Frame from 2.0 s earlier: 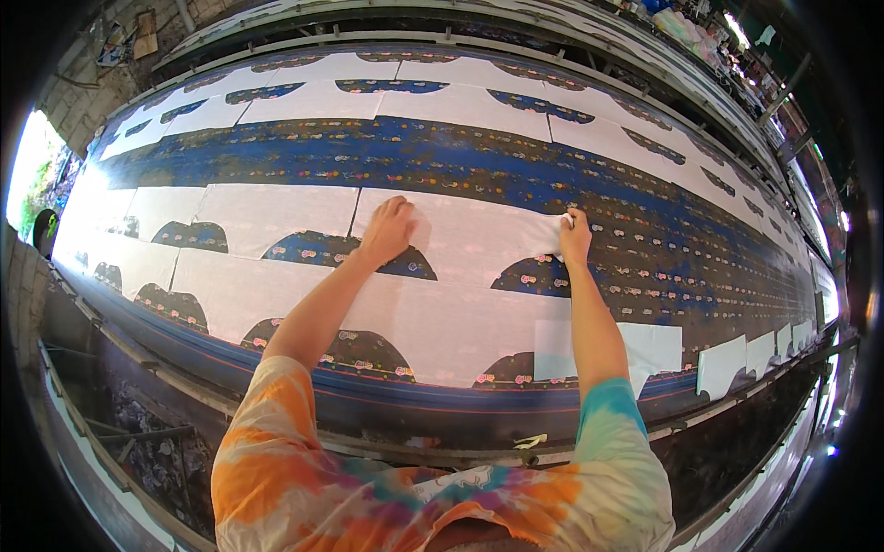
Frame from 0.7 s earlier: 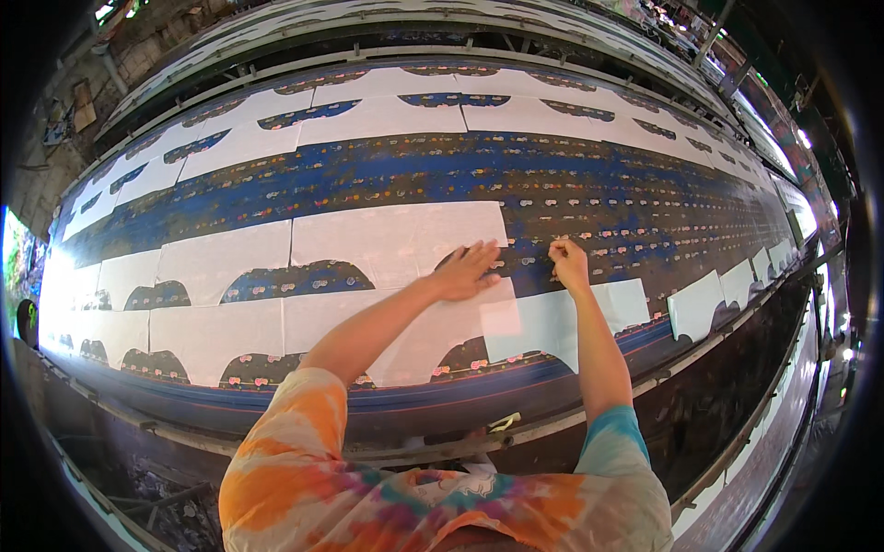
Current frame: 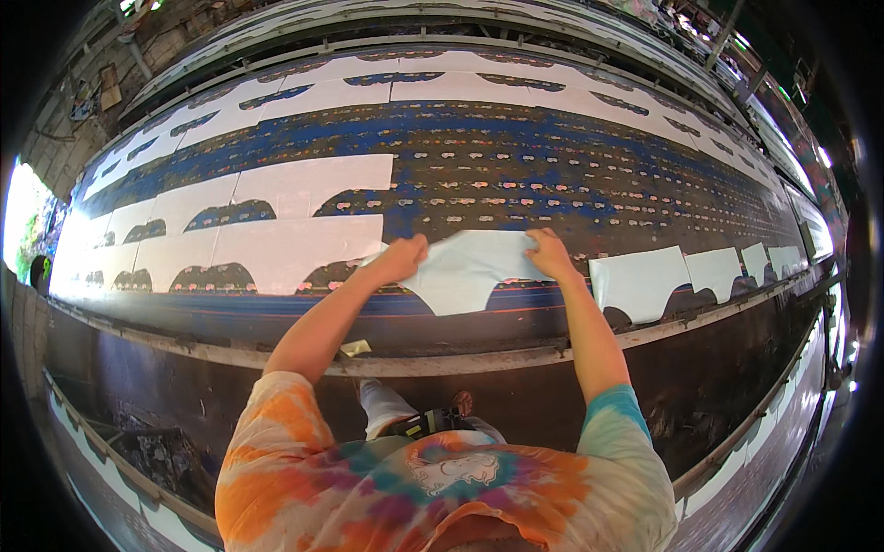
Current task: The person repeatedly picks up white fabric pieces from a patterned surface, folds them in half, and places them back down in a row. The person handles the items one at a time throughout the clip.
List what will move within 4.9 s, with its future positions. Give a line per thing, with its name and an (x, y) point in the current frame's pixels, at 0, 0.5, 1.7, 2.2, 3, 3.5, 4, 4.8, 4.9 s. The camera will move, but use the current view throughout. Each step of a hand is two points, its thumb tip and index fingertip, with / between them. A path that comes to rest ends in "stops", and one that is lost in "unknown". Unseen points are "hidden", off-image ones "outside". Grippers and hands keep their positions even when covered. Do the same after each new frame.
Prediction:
pale mint-white fabric piece: (466, 268) (525, 337) (496, 348) (498, 349) (498, 352) (501, 358) (519, 387) (553, 426) (537, 390)
left hand: (422, 258)/(422, 252) (416, 335)/(408, 319) (385, 263)/(378, 244) (418, 315)/(416, 307) (393, 309)/(397, 305) (394, 339)/(402, 329) (398, 337)/(393, 330) (399, 295)/(393, 296) (391, 273)/(389, 277)
right hand: (529, 251)/(528, 235) (579, 294)/(580, 298) (482, 297)/(479, 285) (513, 302)/(514, 296) (531, 301)/(536, 296) (556, 318)/(566, 314) (609, 398)/(613, 386) (631, 366)/(626, 360) (620, 326)/(616, 319)

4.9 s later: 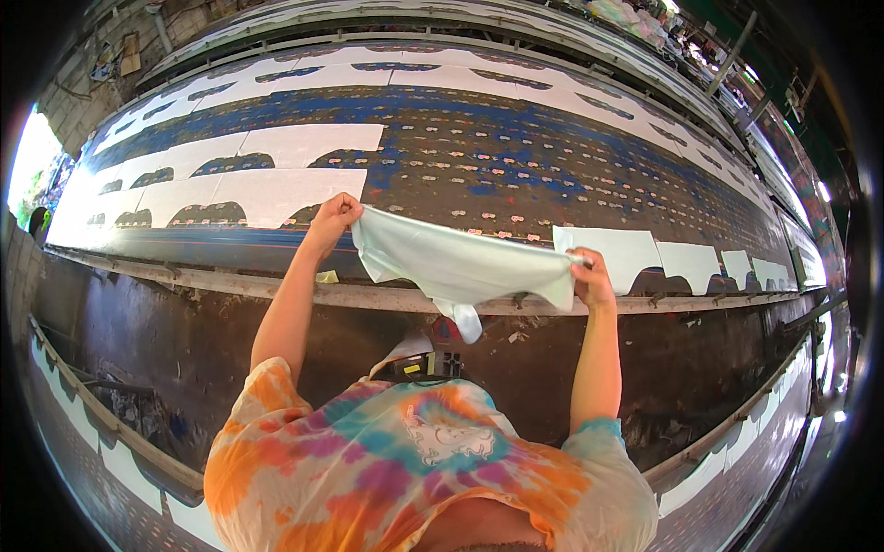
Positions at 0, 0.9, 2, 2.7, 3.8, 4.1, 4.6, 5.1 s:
pale mint-white fabric piece: (463, 264) (457, 186) (461, 180) (457, 177) (457, 179) (471, 177) (464, 177) (464, 177)
pale mint-white fabric piece: (463, 320) (463, 320) (463, 320) (463, 320) (463, 320) (463, 320) (421, 274) (460, 228)
left hand: (362, 208)/(360, 211) (380, 174)/(376, 174) (381, 171)/(376, 172) (376, 189)/(378, 182) (529, 204)/(526, 185) (470, 200)/(467, 182) (370, 255)/(378, 248) (377, 200)/(375, 191)
right hand: (571, 267)/(569, 264) (544, 198)/(540, 198) (542, 193)/(543, 200) (540, 193)/(544, 203) (546, 204)/(548, 214) (527, 215)/(529, 225) (453, 297)/(460, 293) (502, 224)/(500, 221)

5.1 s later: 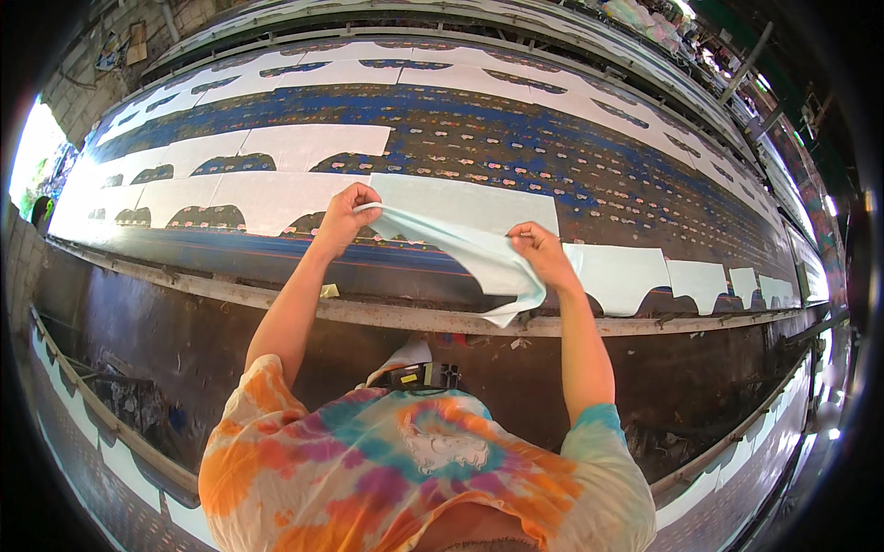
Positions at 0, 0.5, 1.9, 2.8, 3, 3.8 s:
pale mint-white fabric piece: (467, 251) (451, 206) (468, 251) (500, 254) (504, 255) (464, 202)
left hand: (380, 214)/(378, 203) (379, 153)/(380, 142) (544, 286)/(551, 276) (441, 225)/(450, 210) (418, 229)/(434, 216) (371, 157)/(367, 166)
right hand: (511, 243)/(509, 240) (518, 208)/(518, 207) (548, 252)/(541, 255) (564, 237)/(565, 233) (587, 231)/(585, 227) (557, 173)/(559, 176)

